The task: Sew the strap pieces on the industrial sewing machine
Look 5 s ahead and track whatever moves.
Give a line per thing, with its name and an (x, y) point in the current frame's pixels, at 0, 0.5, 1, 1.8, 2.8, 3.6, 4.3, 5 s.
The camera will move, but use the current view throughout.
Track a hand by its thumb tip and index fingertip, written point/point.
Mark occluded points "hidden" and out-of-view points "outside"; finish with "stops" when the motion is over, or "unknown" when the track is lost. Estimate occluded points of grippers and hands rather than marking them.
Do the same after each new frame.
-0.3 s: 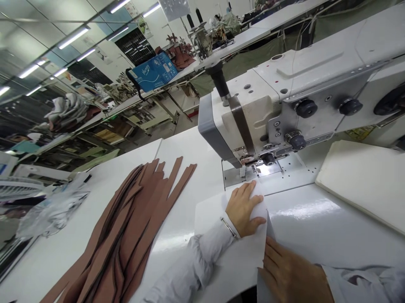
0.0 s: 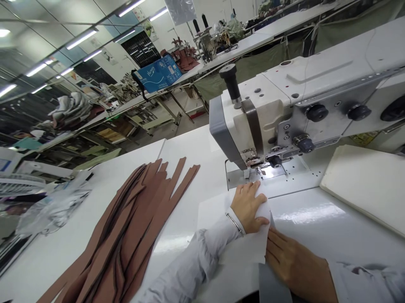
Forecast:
grey-backed brown strap piece: (271, 227) (267, 213) (263, 211) (261, 201) (260, 192) (260, 195) (259, 188) (257, 180)
thin white fabric sheet: (232, 231) (229, 215) (224, 204) (224, 190) (223, 182) (223, 175) (219, 168) (218, 162)
left hand: (268, 224)/(265, 200) (267, 211)/(261, 189) (252, 211)/(259, 187) (250, 201)/(259, 185) (257, 183)/(259, 184) (258, 188)/(259, 179) (261, 191)/(260, 182) (267, 192)/(260, 181)
right hand: (269, 250)/(257, 245) (263, 237)/(256, 234) (263, 244)/(251, 234) (260, 235)/(251, 224) (250, 225)/(247, 214) (265, 233)/(252, 226) (262, 228)/(265, 231) (265, 217)/(260, 217)

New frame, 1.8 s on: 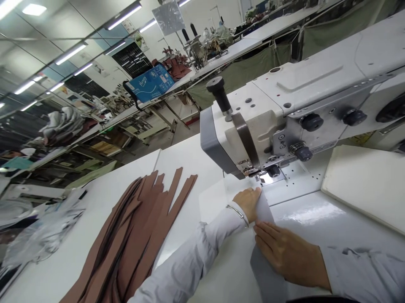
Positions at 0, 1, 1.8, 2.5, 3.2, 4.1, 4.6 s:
grey-backed brown strap piece: (263, 210) (262, 200) (262, 204) (260, 196) (257, 188) (242, 176) (242, 182)
thin white fabric sheet: (225, 200) (223, 192) (222, 185) (218, 178) (216, 172) (226, 158) (224, 165)
left hand: (252, 211)/(259, 193) (258, 192)/(259, 192) (259, 196)/(260, 186) (263, 200)/(260, 190) (269, 200)/(261, 189) (235, 178)/(239, 173) (245, 197)/(239, 191)
right hand: (265, 248)/(254, 237) (254, 238)/(250, 225) (270, 247)/(256, 240) (267, 240)/(270, 243) (268, 229)/(264, 228) unknown

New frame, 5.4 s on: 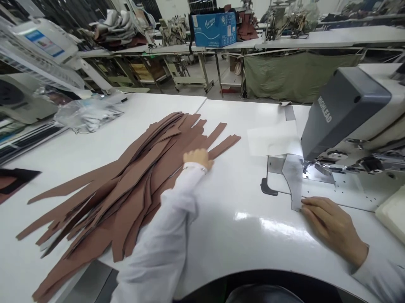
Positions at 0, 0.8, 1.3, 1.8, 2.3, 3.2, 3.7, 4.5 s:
grey-backed brown strap piece: (293, 168) (289, 167) (291, 170) (293, 183) (305, 198) (308, 197) stops
thin white fabric sheet: (272, 141) (272, 141) (272, 141) (272, 141) (271, 150) (275, 149) stops
grey-backed brown strap piece: (180, 175) (178, 179) (189, 188) (194, 205) stops
left hand: (215, 160)/(208, 156) (202, 160)/(203, 156) (224, 181)/(226, 173) (297, 174)/(298, 165) (304, 190)/(307, 177) (305, 189)/(308, 177) (304, 188)/(307, 176) (304, 184)/(305, 176)
right hand: (306, 212)/(303, 209) (284, 213)/(278, 197) (286, 213)/(281, 199) (294, 213)/(292, 215) (309, 228)/(309, 236) (308, 224)/(309, 233) (307, 222)/(308, 231) (307, 220)/(306, 227)

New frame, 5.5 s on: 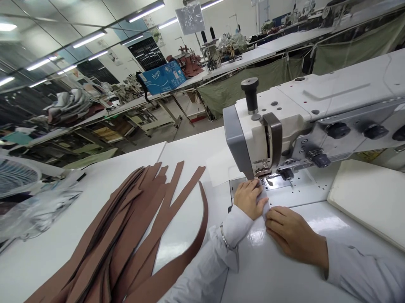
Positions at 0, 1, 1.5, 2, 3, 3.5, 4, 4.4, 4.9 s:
grey-backed brown strap piece: (264, 198) (259, 196) (255, 190) (249, 179) (249, 179) (249, 179) (249, 179) hidden hidden
grey-backed brown strap piece: (174, 268) (174, 268) (157, 266) (276, 287) (284, 260) (283, 258) (281, 268) (280, 264) (276, 261)
left hand: (268, 200)/(265, 189) (258, 198)/(260, 187) (180, 249)/(188, 236) outside (269, 206)/(268, 194) (267, 203)/(266, 191) (271, 215)/(269, 199) (267, 204)/(267, 194) (270, 203)/(265, 189)
right hand: (270, 229)/(266, 232) (267, 236)/(257, 228) (270, 238)/(259, 232) (281, 279)/(265, 273) (286, 238)/(267, 232) (285, 232)/(265, 227) (286, 254)/(265, 240) (283, 260)/(265, 248) (282, 256)/(264, 246)

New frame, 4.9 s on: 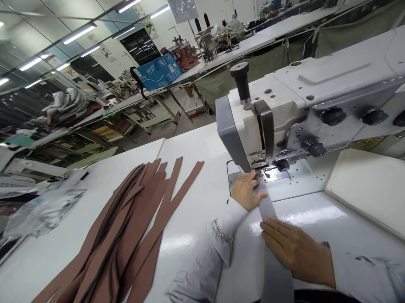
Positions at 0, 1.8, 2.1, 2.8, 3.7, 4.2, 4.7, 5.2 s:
grey-backed brown strap piece: (273, 248) (287, 275) (285, 279) (281, 290) (284, 249) (281, 244) (275, 227) (274, 221)
thin white fabric sheet: (370, 187) outside (260, 234) (236, 234) (238, 242) (236, 242) (234, 229) (234, 221)
left hand: (267, 194)/(263, 181) (360, 210)/(360, 215) (245, 276)/(250, 274) (263, 221)/(266, 203) (273, 231)/(271, 212) (275, 234)/(268, 213) (270, 222)/(265, 201) (273, 215)/(265, 196)
right hand: (278, 244)/(261, 235) (272, 260)/(270, 256) unknown

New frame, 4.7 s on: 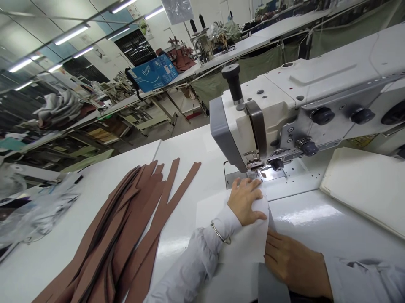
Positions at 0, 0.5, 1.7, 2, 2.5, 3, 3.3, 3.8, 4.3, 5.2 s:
grey-backed brown strap piece: (270, 226) (270, 221) (264, 206) (261, 198) (261, 197) (258, 195) (258, 196) (256, 188) (248, 189) (249, 189)
thin white fabric sheet: (231, 229) (231, 221) (224, 198) (224, 191) (222, 188) (219, 178) (219, 178) (218, 175) (217, 165) (222, 159)
left hand: (267, 222)/(261, 200) (269, 214)/(261, 195) (254, 209)/(260, 191) (251, 199)/(257, 190) (255, 187)/(255, 188) (256, 185)/(256, 187) (255, 184)/(256, 185) (249, 179)/(253, 176) (248, 169)/(251, 168) (248, 168)/(251, 167)
right hand: (265, 256)/(261, 261) (265, 248)/(261, 252) (264, 238)/(253, 224) (262, 231)/(252, 218) (257, 223)/(248, 210) (259, 225)/(249, 213) (261, 229)/(251, 219) (257, 214)/(249, 205) (254, 198)/(246, 191) (254, 204)/(244, 199)

